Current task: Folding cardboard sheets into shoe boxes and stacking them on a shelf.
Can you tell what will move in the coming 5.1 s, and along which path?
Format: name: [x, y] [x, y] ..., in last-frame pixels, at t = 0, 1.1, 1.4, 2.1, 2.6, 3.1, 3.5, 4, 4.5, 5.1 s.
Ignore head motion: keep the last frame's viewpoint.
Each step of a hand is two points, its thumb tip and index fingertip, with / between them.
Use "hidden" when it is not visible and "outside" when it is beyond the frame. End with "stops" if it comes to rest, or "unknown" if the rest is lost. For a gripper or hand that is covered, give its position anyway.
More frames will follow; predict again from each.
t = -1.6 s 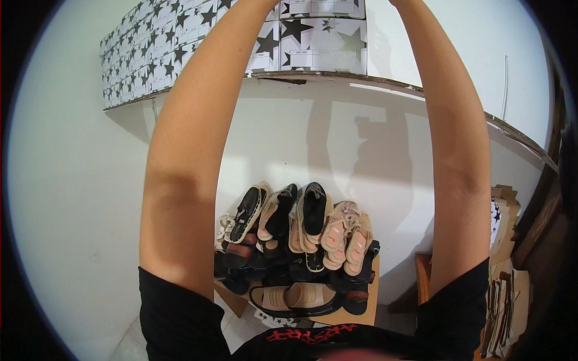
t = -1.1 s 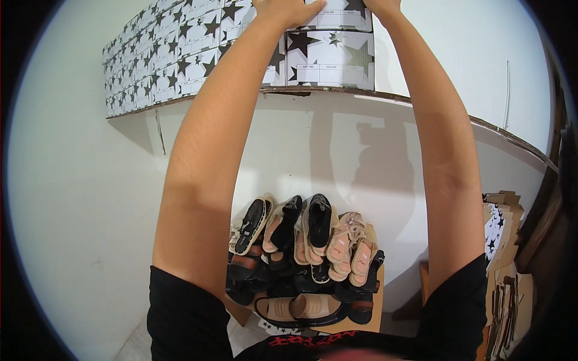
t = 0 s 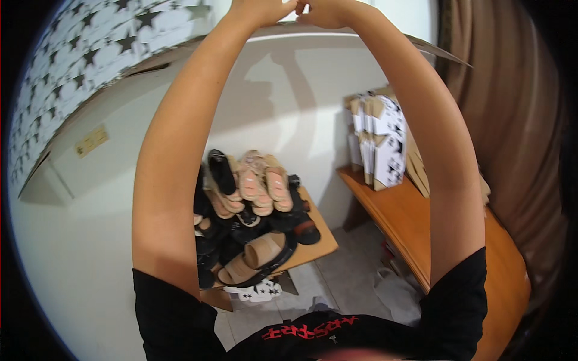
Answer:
foldable star-patterned cardboard box blank: [391, 143] [392, 139] [393, 137] [443, 154] [454, 229] [465, 247] [462, 246] [458, 247] [458, 247] [467, 239]
left hand: [293, 4]/outside [386, 175]/[382, 167] [382, 149]/[376, 138] [440, 168]/[443, 167] [461, 255]/[464, 255] [465, 235]/[460, 229] [444, 223]/[440, 207] [447, 223]/[439, 229] [444, 222]/[437, 229] [449, 218]/[458, 208]
right hand: [302, 17]/[301, 11] [398, 226]/[400, 218] [403, 184]/[404, 179] [446, 162]/[466, 161] [469, 261]/[468, 263] [479, 275]/[478, 277] [476, 272]/[472, 277] [469, 273]/[461, 275] [469, 274]/[463, 273] [482, 267]/[493, 277]

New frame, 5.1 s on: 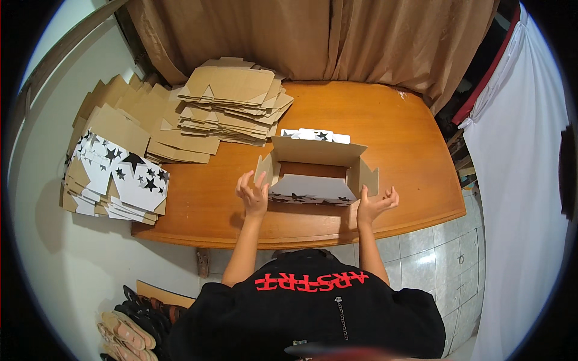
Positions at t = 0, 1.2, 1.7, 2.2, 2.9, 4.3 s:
left hand: [267, 185]/[261, 173] [283, 204]/[257, 166] [309, 197]/[299, 166] [310, 194]/[302, 173] [313, 193]/[301, 168] [300, 198]/[292, 178]
right hand: [366, 187]/[392, 186] [356, 176]/[358, 161] [352, 185]/[355, 167] [393, 178]/[379, 177] [331, 175]/[346, 157] [327, 174]/[357, 158]

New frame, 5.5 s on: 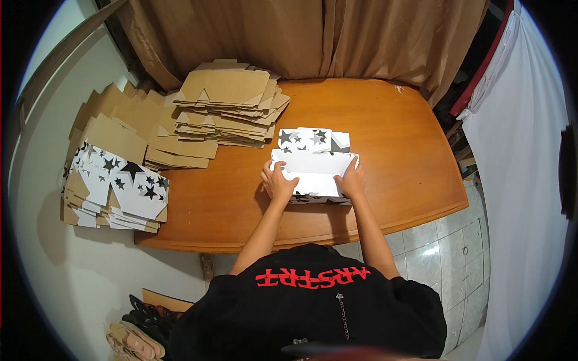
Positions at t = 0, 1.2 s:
foldable star-patterned cardboard box blank: [314, 170] [296, 138]
left hand: [296, 180]/[285, 166] [298, 179]/[277, 152]
right hand: [336, 178]/[357, 158] [343, 167]/[354, 160]

